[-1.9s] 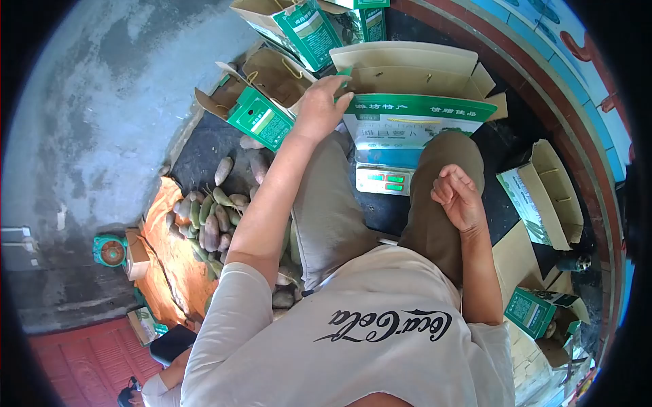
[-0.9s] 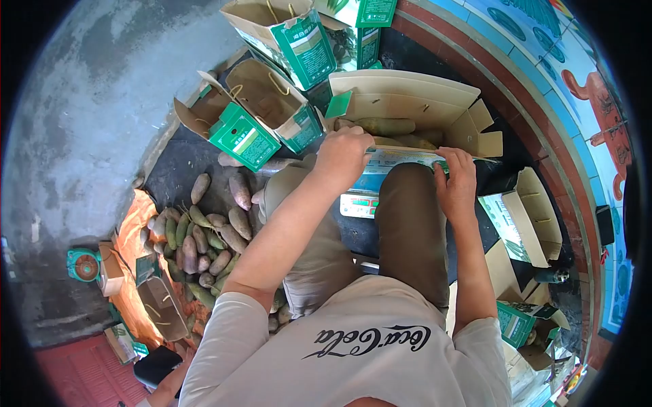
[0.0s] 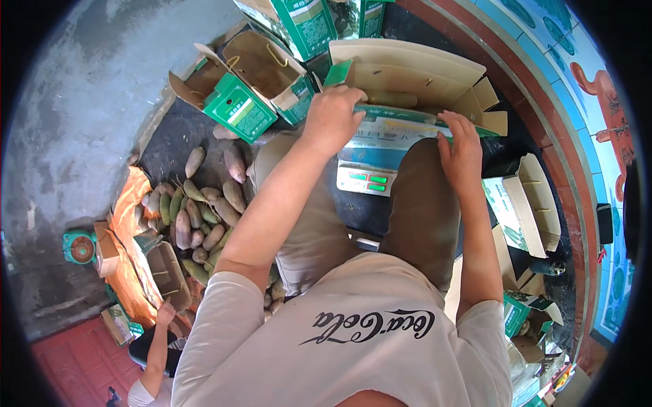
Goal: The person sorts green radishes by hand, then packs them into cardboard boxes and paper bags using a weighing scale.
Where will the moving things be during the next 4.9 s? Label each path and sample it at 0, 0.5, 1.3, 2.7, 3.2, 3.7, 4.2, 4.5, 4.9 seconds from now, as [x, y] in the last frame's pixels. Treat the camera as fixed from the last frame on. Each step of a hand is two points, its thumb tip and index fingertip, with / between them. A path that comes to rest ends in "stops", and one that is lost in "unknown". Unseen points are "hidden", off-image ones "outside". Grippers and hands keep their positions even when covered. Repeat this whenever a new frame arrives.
large green and white cardboard box with flaps: [410, 104] [407, 107] [405, 106] [407, 106] [406, 102] [410, 99] [409, 107] [410, 117] [476, 173]
left hand: [361, 113]/[362, 100] [363, 113]/[363, 100] [362, 114]/[360, 101] [365, 113]/[363, 98] [366, 113]/[365, 99] [372, 111]/[373, 100] [379, 118]/[377, 112] [384, 133]/[382, 127] [473, 182]/[471, 183]
right hand: [444, 136]/[444, 116] [444, 135]/[441, 114] [442, 134]/[441, 114] [437, 130]/[440, 110] [440, 121]/[443, 103] [430, 59]/[432, 39] [431, 78]/[429, 78] [444, 94]/[442, 94] [527, 182]/[532, 183]

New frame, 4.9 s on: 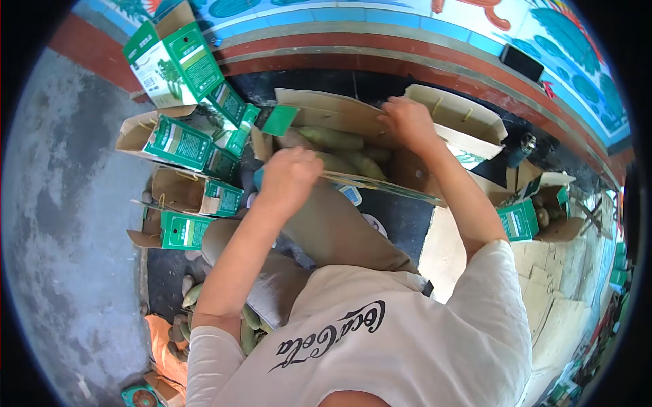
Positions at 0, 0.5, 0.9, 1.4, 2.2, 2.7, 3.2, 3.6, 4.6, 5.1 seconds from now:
large green and white cardboard box with flaps: [351, 153] [488, 269] [464, 241] stops
open cardboard box with yellow rope handles: [458, 126] [458, 126] [458, 126] [447, 124] [425, 132] [293, 119] [277, 165] [279, 165] [287, 157] [287, 162]
left hand: [314, 173]/[312, 175] [455, 259]/[455, 258] [329, 182]/[333, 168] [222, 206]/[217, 198] [210, 214]/[204, 208] [203, 215]/[199, 211] [197, 220]/[192, 216] [195, 223]/[190, 220] [202, 210]/[198, 207] [217, 196]/[213, 192]
right hand: [383, 120]/[390, 116] [531, 254]/[536, 256] [549, 246]/[546, 242] [450, 144]/[451, 125] [435, 135]/[439, 132] [318, 131]/[317, 125] [284, 179]/[283, 179] [283, 182]/[282, 182] [298, 177]/[293, 173] [300, 182]/[296, 175]

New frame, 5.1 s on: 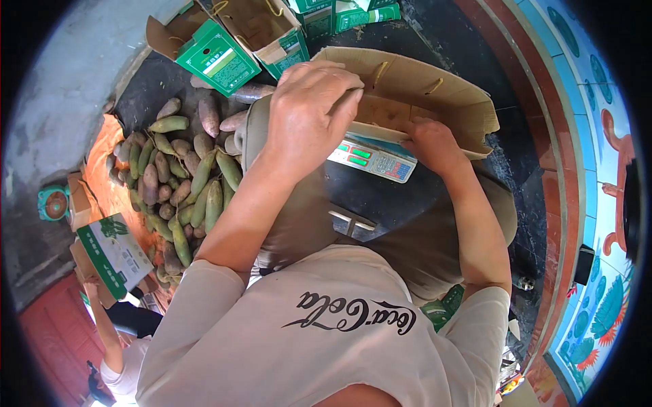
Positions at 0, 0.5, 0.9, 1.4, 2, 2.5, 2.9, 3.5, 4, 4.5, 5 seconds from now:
open cardboard box with yellow rope handles: [405, 104] [406, 104] [405, 104] [397, 102] [391, 98] [389, 97] [392, 96] [400, 96] [409, 98] [407, 97] [401, 94]
green radish: [229, 170] [229, 170] [229, 170] [229, 169] [229, 168] [230, 169] [230, 167] [199, 126] [302, 64] [397, 86] [355, 105]
left hand: [352, 93]/[354, 85] [350, 88]/[352, 78] [351, 94]/[355, 86] [222, 77]/[228, 71] [241, 182]/[227, 177] [245, 179]/[231, 187] [240, 173]/[240, 178] [196, 145]/[204, 140] [270, 75]/[278, 72] [407, 71]/[394, 67] [279, 17]/[288, 12]
right hand: [407, 145]/[409, 133] [407, 145]/[408, 131] [406, 138]/[404, 132] [407, 128]/[402, 126] [394, 134]/[397, 129] [390, 135]/[389, 129] [393, 136]/[391, 129] [390, 124]/[384, 120] [388, 124]/[385, 121] [389, 126]/[387, 123] [391, 120]/[389, 117]

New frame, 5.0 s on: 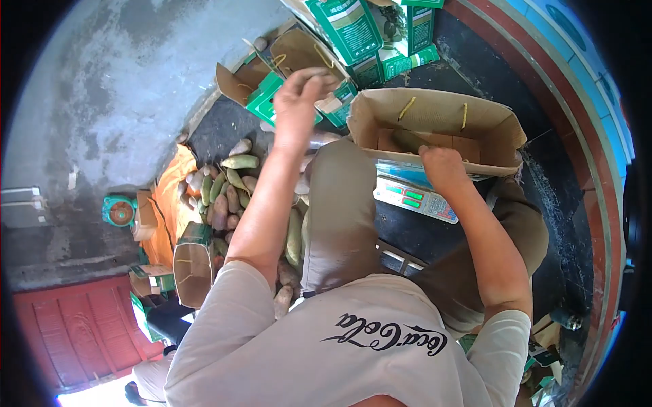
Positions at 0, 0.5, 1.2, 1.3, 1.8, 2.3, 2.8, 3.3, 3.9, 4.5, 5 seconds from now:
open cardboard box with yellow rope handles: [436, 134] [428, 132] [422, 129] [421, 128] [421, 129] [425, 129] [434, 133] [443, 136] [436, 135] [425, 135] [423, 131]
long green radish: [315, 200] [315, 200] [316, 202] [316, 203] [319, 212] [304, 210] [251, 147] [396, 102] [411, 140] stops
left hand: [320, 79]/[327, 73] [310, 204]/[309, 204] [337, 217]/[341, 210] [339, 219]/[343, 211] [349, 217]/[347, 208] [324, 207]/[321, 193] [240, 147]/[216, 151] [383, 87]/[357, 73] [371, 76]/[373, 72] [281, 221]/[270, 217] [287, 230]/[279, 218]

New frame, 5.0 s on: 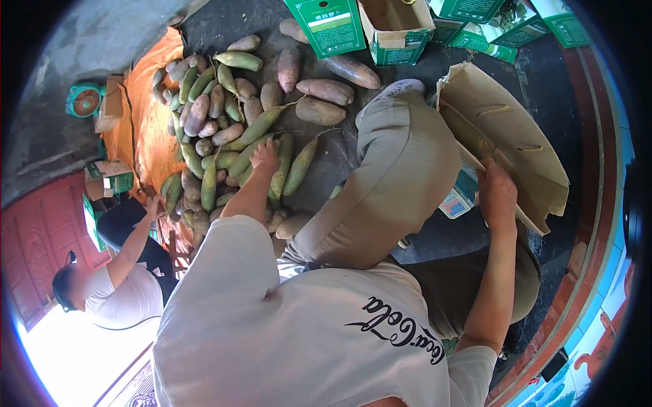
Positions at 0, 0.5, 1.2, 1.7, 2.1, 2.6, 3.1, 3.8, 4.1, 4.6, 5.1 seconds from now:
open cardboard box with yellow rope handles: [497, 146] [501, 148] [506, 156] [511, 164] [512, 164] [508, 155] [503, 151] [498, 142] [501, 142] [505, 147] [511, 158]
plump green radish: [259, 163] [261, 172] [289, 99] [515, 106] [511, 173] hidden hidden hidden hidden hidden hidden
green radish with long thin root: [302, 166] [302, 166] [302, 166] [302, 166] [302, 166] [302, 166] [308, 157] [319, 163] [322, 173] [320, 168] [313, 76]
left hand: [275, 158]/[268, 140] [277, 168]/[274, 156] [296, 111]/[269, 89] [531, 105]/[504, 66] [541, 133]/[543, 112] [312, 111]/[309, 110] [311, 166]/[302, 149] [320, 167]/[315, 153] [327, 176]/[326, 162] [326, 158]/[317, 142] [316, 82]/[293, 69]

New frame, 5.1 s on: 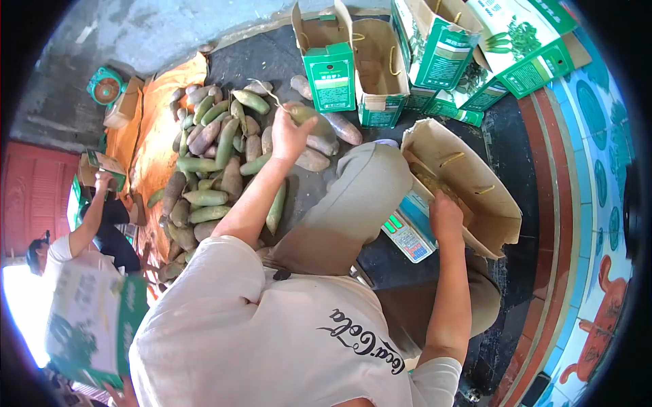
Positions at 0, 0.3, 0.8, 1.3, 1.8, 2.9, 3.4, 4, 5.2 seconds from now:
open cardboard box with yellow rope handles: [461, 188] [461, 192] [462, 199] [460, 192] [458, 185] [459, 179] [462, 187] [462, 190] [449, 177]
green radish with long thin root: [311, 122] [341, 83] [466, 171] [466, 199] stops
pale brownish-green radish: hidden hidden hidden hidden hidden [323, 220] [362, 119] [445, 190] [445, 190]
left hand: [314, 121]/[300, 109] [342, 79]/[324, 65] [471, 143]/[465, 142] [361, 89]/[363, 86] [338, 198]/[332, 191] [328, 216]/[320, 206] [361, 122]/[363, 112] [383, 123]/[380, 108] [327, 241]/[331, 237]
right hand: [434, 202]/[436, 202] [437, 202]/[436, 201] [436, 203]/[435, 201] [436, 203]/[438, 202] [435, 203]/[439, 199] [435, 202]/[436, 196] [433, 203]/[437, 200] [435, 201]/[436, 200] [429, 203]/[431, 187]

